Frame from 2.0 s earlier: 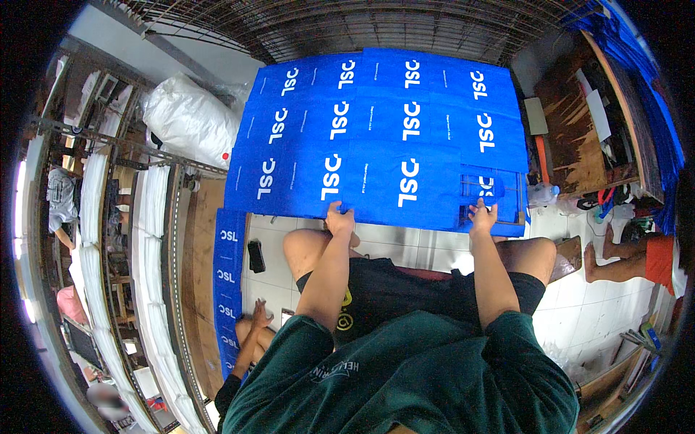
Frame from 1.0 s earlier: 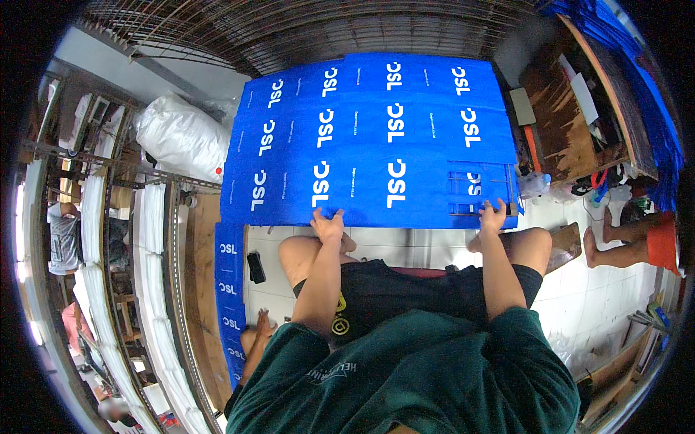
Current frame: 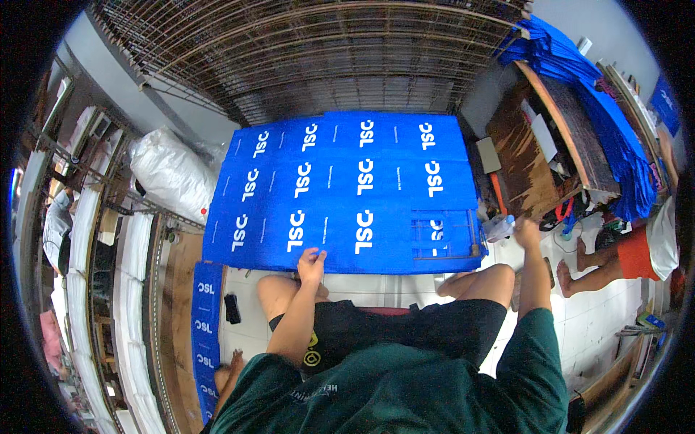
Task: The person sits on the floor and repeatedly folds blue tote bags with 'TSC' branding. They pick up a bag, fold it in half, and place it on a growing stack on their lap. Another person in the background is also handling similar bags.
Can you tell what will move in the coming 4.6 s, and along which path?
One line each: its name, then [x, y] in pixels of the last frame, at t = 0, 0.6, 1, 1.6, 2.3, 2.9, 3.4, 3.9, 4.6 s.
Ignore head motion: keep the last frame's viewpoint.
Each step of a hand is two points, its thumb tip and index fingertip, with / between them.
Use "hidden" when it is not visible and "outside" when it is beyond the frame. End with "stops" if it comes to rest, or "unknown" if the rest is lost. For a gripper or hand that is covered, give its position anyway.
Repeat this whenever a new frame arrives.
blue tote bag with white logo: hidden hidden hidden [616, 131] [455, 259] [431, 232] stops
left hand: [324, 254]/[316, 251] [277, 229]/[269, 228] [282, 225]/[283, 227] [356, 260]/[355, 260] [378, 272]/[387, 264] [383, 260]/[377, 244] [383, 262]/[380, 253] stops
right hand: [515, 230]/[519, 223] [491, 250]/[495, 245] [571, 204]/[572, 195] [632, 161]/[631, 160] [513, 252]/[508, 235] [477, 250]/[478, 242] [473, 252]/[478, 252] [476, 257]/[479, 256] [480, 257]/[483, 258]

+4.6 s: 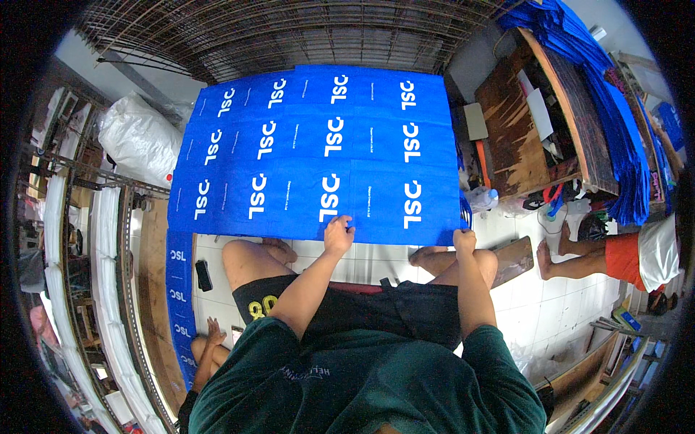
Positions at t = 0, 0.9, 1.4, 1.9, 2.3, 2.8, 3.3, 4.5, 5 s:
metal wire drying rack shelf: hidden outside [293, 144] [299, 146] [307, 141] stops
left hand: [352, 230]/[349, 220] [357, 265]/[349, 251] [365, 268]/[358, 253] [363, 270]/[355, 253] [363, 276]/[358, 259] [361, 277]/[356, 260] [362, 278]/[356, 260] [358, 278]/[353, 260] [350, 273]/[344, 255]
right hand: [458, 232]/[461, 232] outside [437, 185]/[446, 183] [406, 235]/[412, 226] [400, 274]/[401, 262] [397, 262]/[401, 251] [397, 262]/[401, 251] [401, 255]/[401, 243] [644, 194]/[633, 183]

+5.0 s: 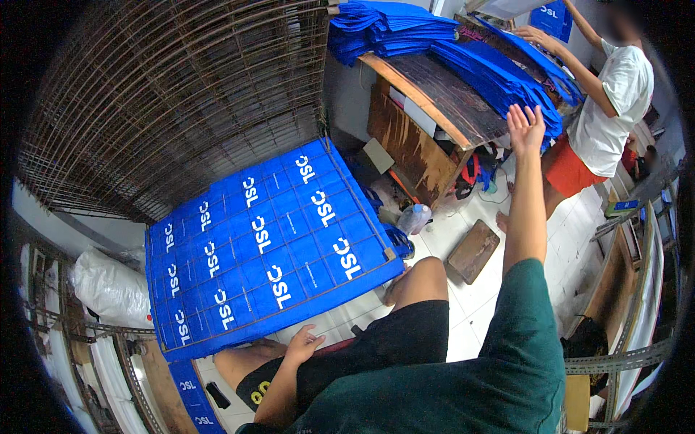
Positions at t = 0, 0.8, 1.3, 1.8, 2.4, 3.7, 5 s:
blue tote bag with white logo: hidden [488, 69] [496, 73] [508, 78] [429, 71] [152, 245] [168, 238]
left hand: [325, 339]/[314, 326] [312, 345]/[301, 336] [294, 358]/[280, 347] [308, 373]/[296, 358] [355, 350]/[345, 329] [320, 320]/[322, 299] [312, 320]/[318, 301]
right hand: [537, 108]/[524, 108] [532, 81]/[539, 84] [553, 95]/[558, 96] [529, 116]/[526, 121] [476, 33]/[475, 20] [175, 239]/[174, 231] [209, 218]/[215, 204]

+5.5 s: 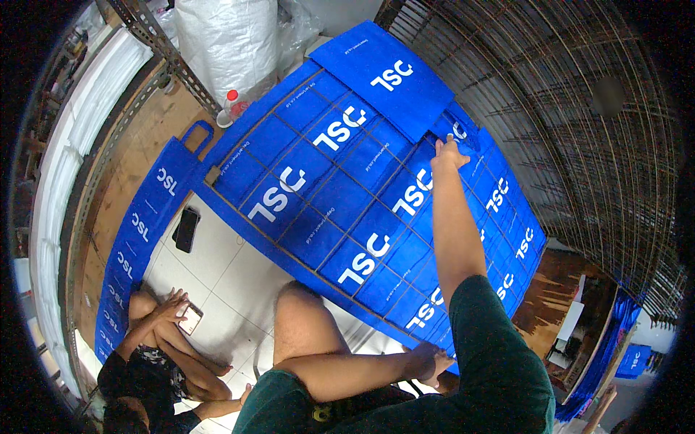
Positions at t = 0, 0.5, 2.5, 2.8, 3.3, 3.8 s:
blue tote bag with white logo: hidden hidden [577, 413] [506, 410] [522, 258] [451, 136]
left hand: [432, 388]/[449, 364] [417, 382]/[435, 359] [469, 408]/[462, 414] [446, 386]/[451, 369] [473, 253]/[477, 199] [458, 255]/[441, 232]
right hand: [451, 133]/[465, 156] [502, 224]/[510, 223] outside/[580, 433] [543, 433]/[553, 414] [539, 306]/[549, 290] [476, 195]/[487, 189]

